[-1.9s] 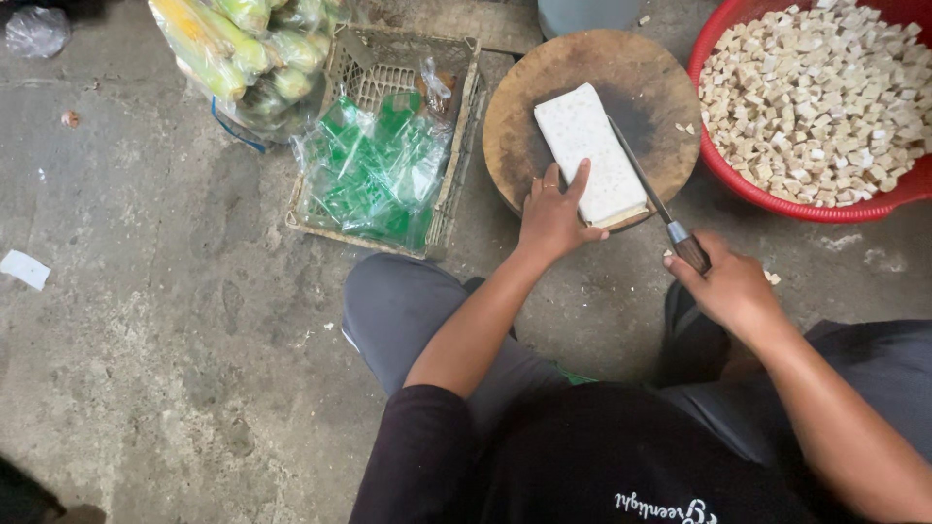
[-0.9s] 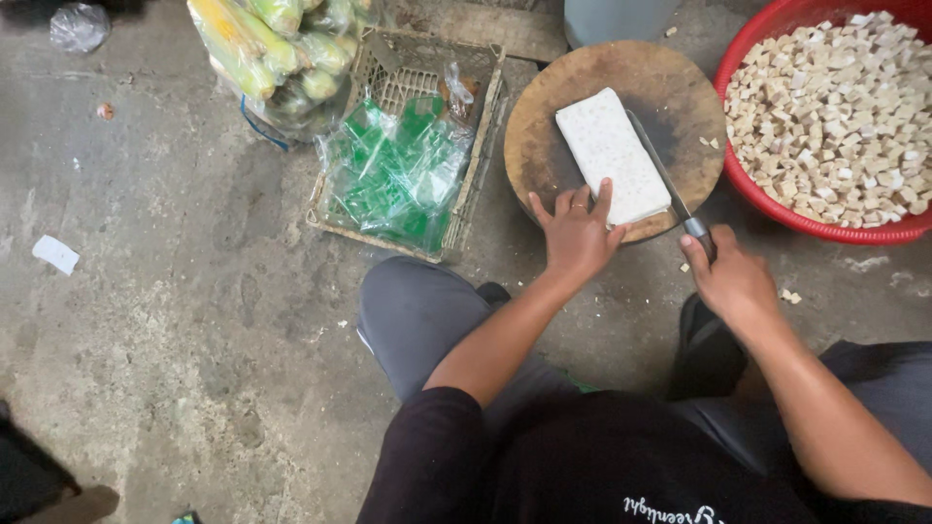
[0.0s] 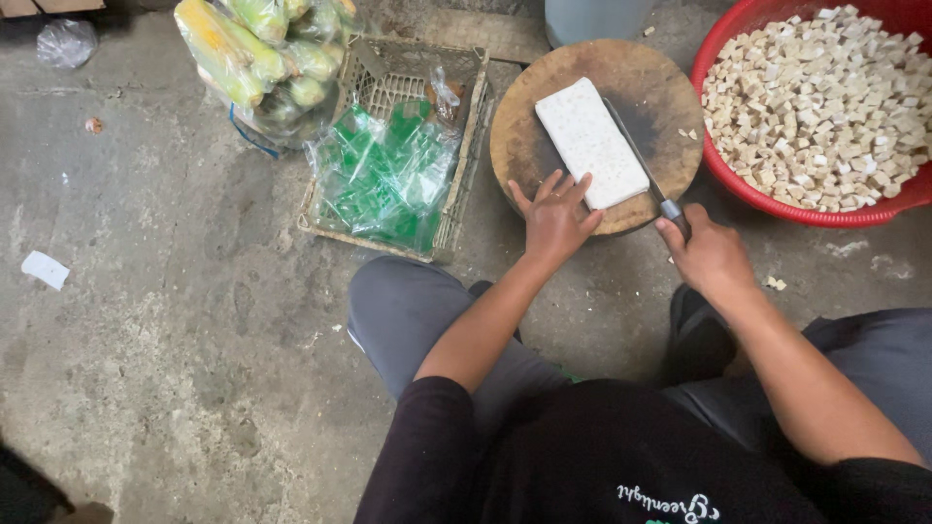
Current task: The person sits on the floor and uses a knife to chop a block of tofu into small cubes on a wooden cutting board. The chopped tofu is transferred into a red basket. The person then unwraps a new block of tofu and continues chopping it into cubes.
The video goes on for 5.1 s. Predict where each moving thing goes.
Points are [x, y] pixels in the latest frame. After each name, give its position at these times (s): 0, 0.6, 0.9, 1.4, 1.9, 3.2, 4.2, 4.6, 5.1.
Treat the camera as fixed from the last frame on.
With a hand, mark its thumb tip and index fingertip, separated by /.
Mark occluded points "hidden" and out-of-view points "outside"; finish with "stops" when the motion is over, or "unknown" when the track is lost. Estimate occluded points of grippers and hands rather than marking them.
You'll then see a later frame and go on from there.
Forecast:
large kitchen knife: [650, 182] [659, 171] [644, 178] [627, 171] [624, 174] [625, 176] [687, 286] [706, 239] [613, 184]
left hand: [600, 217]/[588, 177] [592, 193]/[562, 144] [590, 196]/[565, 147] [608, 220]/[572, 114] [608, 219]/[572, 114] [615, 213]/[567, 110] [615, 215]/[582, 107] [602, 225]/[559, 116] [601, 221]/[561, 114]
right hand: [661, 223]/[687, 220] [670, 219]/[698, 212] [656, 224]/[688, 219] [639, 218]/[669, 216] [636, 224]/[668, 221] [636, 224]/[668, 220] [700, 336]/[732, 337] [713, 305]/[742, 290] [624, 230]/[652, 222]

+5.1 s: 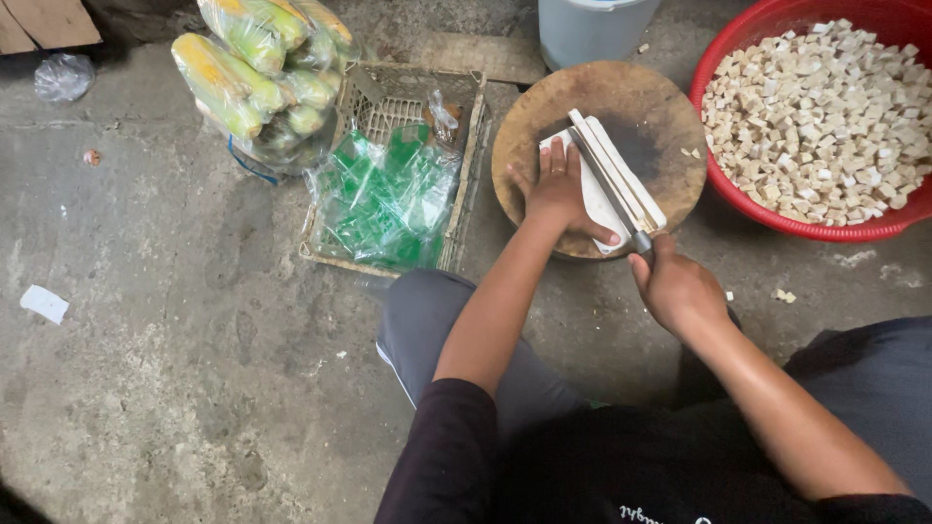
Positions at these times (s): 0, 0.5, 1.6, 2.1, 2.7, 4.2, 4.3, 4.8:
large kitchen knife: [622, 214] [640, 237] [627, 222] [615, 214] [752, 356] [680, 308] [703, 341] outside
white tofu block: [601, 183] [601, 183] [601, 183] [601, 183] [601, 183] [601, 183] [601, 183] [631, 196]
left hand: [611, 250]/[567, 145] [616, 253]/[579, 144] [612, 261]/[571, 153] [614, 264]/[567, 154] [616, 268]/[571, 157] [618, 257]/[566, 156] [616, 257]/[565, 154] [624, 139]/[567, 96]
right hand: [635, 260]/[662, 250] [658, 284]/[684, 281] [638, 272]/[666, 259] [626, 254]/[655, 245] [778, 419]/[816, 408] [702, 361]/[733, 362] [723, 395]/[756, 397] outside

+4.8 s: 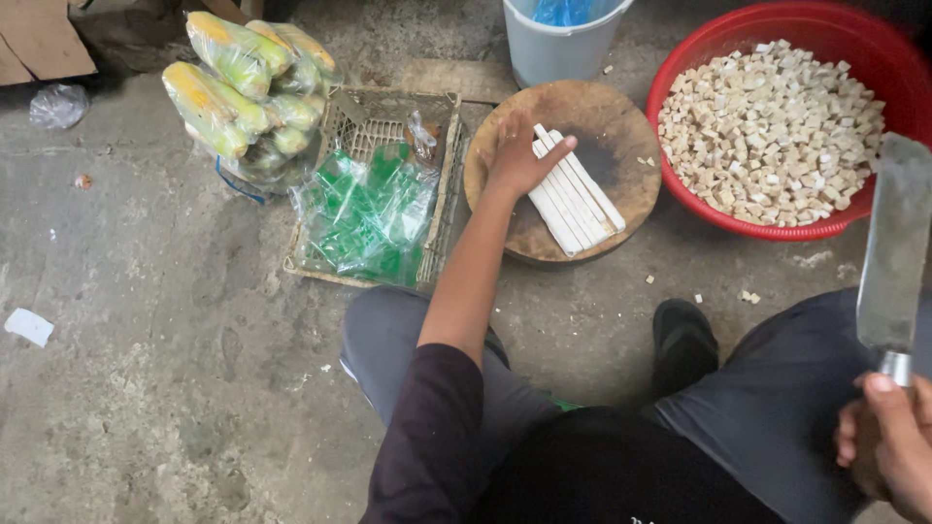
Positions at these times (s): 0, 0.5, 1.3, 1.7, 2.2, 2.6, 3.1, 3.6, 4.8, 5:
large kitchen knife: [893, 291] [886, 279] [878, 277] [885, 280] [889, 282] [785, 261] [631, 198] [620, 200] [615, 208] [606, 192]
white tofu block: [571, 194] [574, 193] [570, 194] [563, 196] [545, 181] [539, 183] [543, 187] [541, 187] stops
left hand: [572, 146]/[523, 109] [565, 127]/[542, 126] [545, 177]/[599, 149] [548, 169]/[566, 158] [539, 233]/[517, 151] [592, 211]/[566, 137] [561, 241]/[545, 144] [557, 232]/[527, 162] [585, 209]/[581, 165] [586, 208]/[580, 166]
right hand: [874, 379]/[860, 392] [879, 372]/[859, 386] [872, 373]/[855, 386] [878, 375]/[861, 390] [880, 377]/[862, 392] [780, 349]/[797, 343] [640, 242]/[665, 235] [634, 239]/[656, 235] [624, 244]/[652, 247] [618, 234]/[645, 235]

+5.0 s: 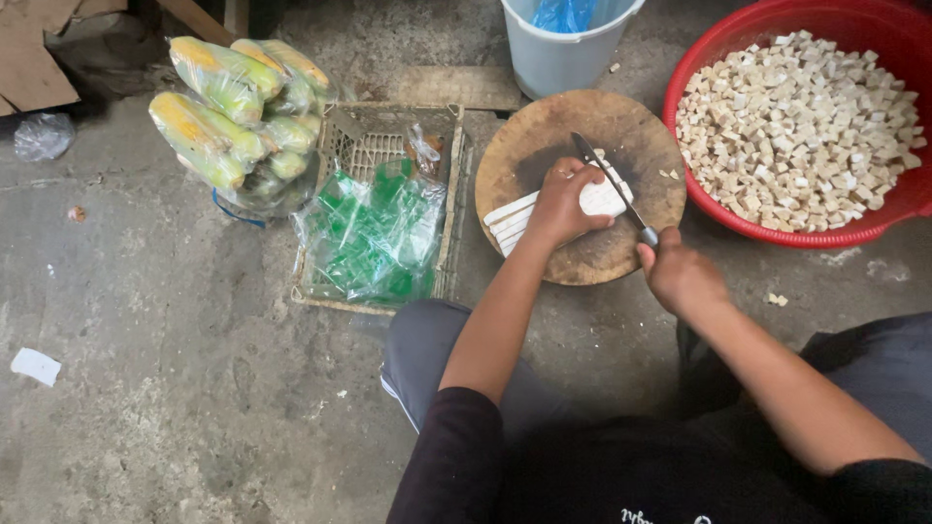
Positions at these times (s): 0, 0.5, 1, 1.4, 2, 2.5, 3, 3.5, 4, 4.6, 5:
large kitchen knife: [628, 205] [636, 219] [642, 227] [645, 226] [627, 214] [639, 221] [619, 221] [629, 233] [618, 216] [619, 244] [609, 213]
left hand: [608, 224]/[599, 182] [601, 232]/[598, 186] [598, 229]/[596, 182] [598, 228]/[596, 181] [599, 224]/[596, 177] [600, 224]/[592, 183] [598, 227]/[590, 185] [592, 229]/[587, 188] [591, 228]/[578, 187] stops
right hand: [643, 249]/[671, 247] [654, 254]/[676, 253] [657, 271]/[685, 272] [665, 274]/[692, 276] [642, 254]/[668, 254] [654, 267]/[680, 270] [634, 261]/[661, 259] [646, 275]/[672, 276] [632, 247]/[655, 249] [631, 282]/[658, 282] [624, 246]/[645, 250]

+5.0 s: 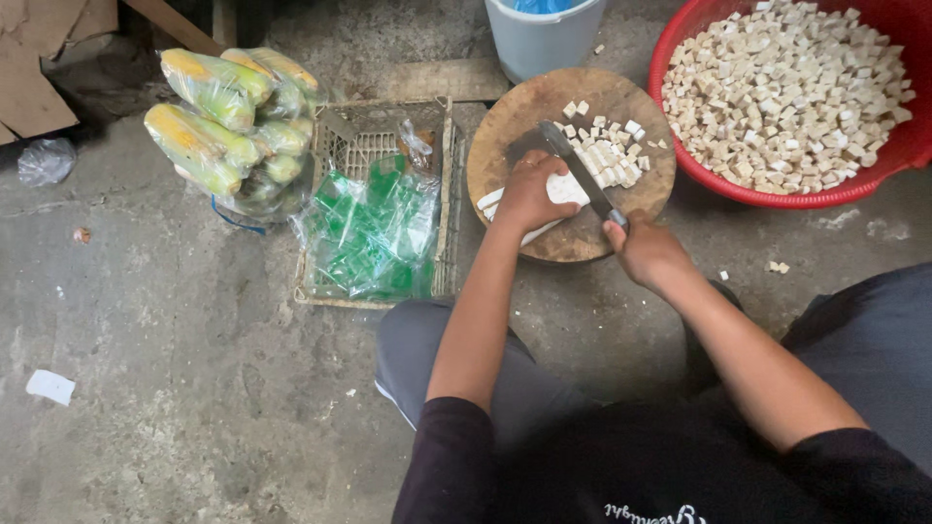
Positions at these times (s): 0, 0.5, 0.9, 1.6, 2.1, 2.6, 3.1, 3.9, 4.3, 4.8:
large kitchen knife: [594, 192] [608, 207] [737, 156] [606, 210] [596, 222] [593, 216] [592, 224] [592, 221] [575, 218] [594, 203]
handful of tofu cubes: [609, 151] [608, 158] [723, 110] hidden hidden hidden hidden hidden hidden hidden
left hand: [572, 207]/[562, 171] [595, 97]/[577, 90] [759, 23]/[740, 33] [556, 218]/[547, 169] [558, 217]/[551, 176] [559, 214]/[551, 176] [560, 212]/[550, 179] [561, 215]/[547, 186] [562, 218]/[547, 191] [550, 242]/[539, 151]
right hand: [611, 224]/[634, 227] [622, 233]/[652, 247] [732, 186]/[760, 206] [622, 252]/[647, 246] [613, 268]/[639, 265] [609, 254]/[635, 247] [612, 267]/[638, 267] [607, 263]/[634, 256] [588, 254]/[617, 245] [605, 236]/[630, 236]

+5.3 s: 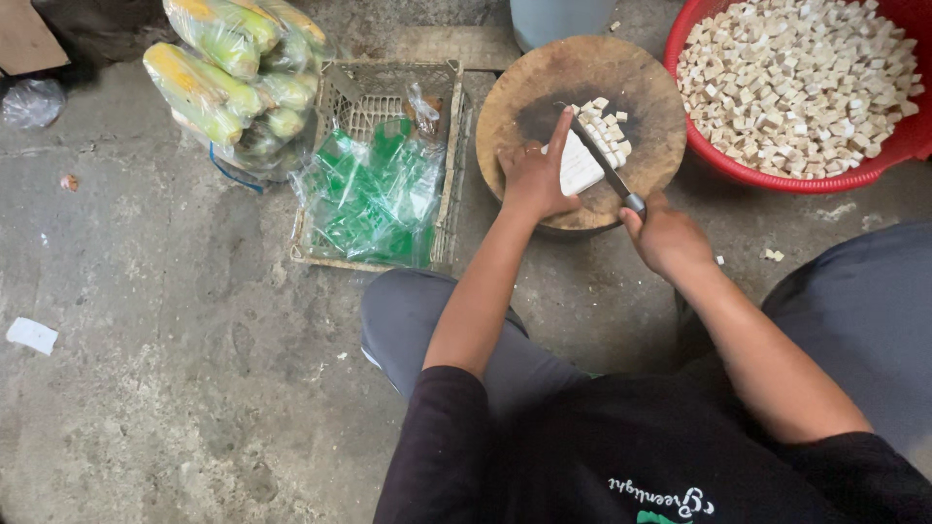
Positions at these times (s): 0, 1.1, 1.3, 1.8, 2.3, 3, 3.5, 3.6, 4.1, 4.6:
large kitchen knife: [612, 175] [612, 165] [608, 188] [592, 171] [601, 197] [596, 178] [590, 190] [581, 190] [588, 174] [575, 183]
left hand: [574, 206]/[563, 109] [578, 190]/[572, 150] [576, 191]/[571, 152] [575, 190]/[563, 158] [574, 200]/[564, 165] [577, 198]/[568, 157] [566, 205]/[558, 165] stops
right hand: [625, 211]/[655, 205] [624, 200]/[652, 199] [625, 226]/[655, 226] [607, 201]/[635, 200] [619, 239]/[647, 239] [609, 211]/[638, 209] [604, 230]/[631, 228] [596, 224]/[627, 218] [605, 212]/[631, 209] [592, 219]/[617, 221]

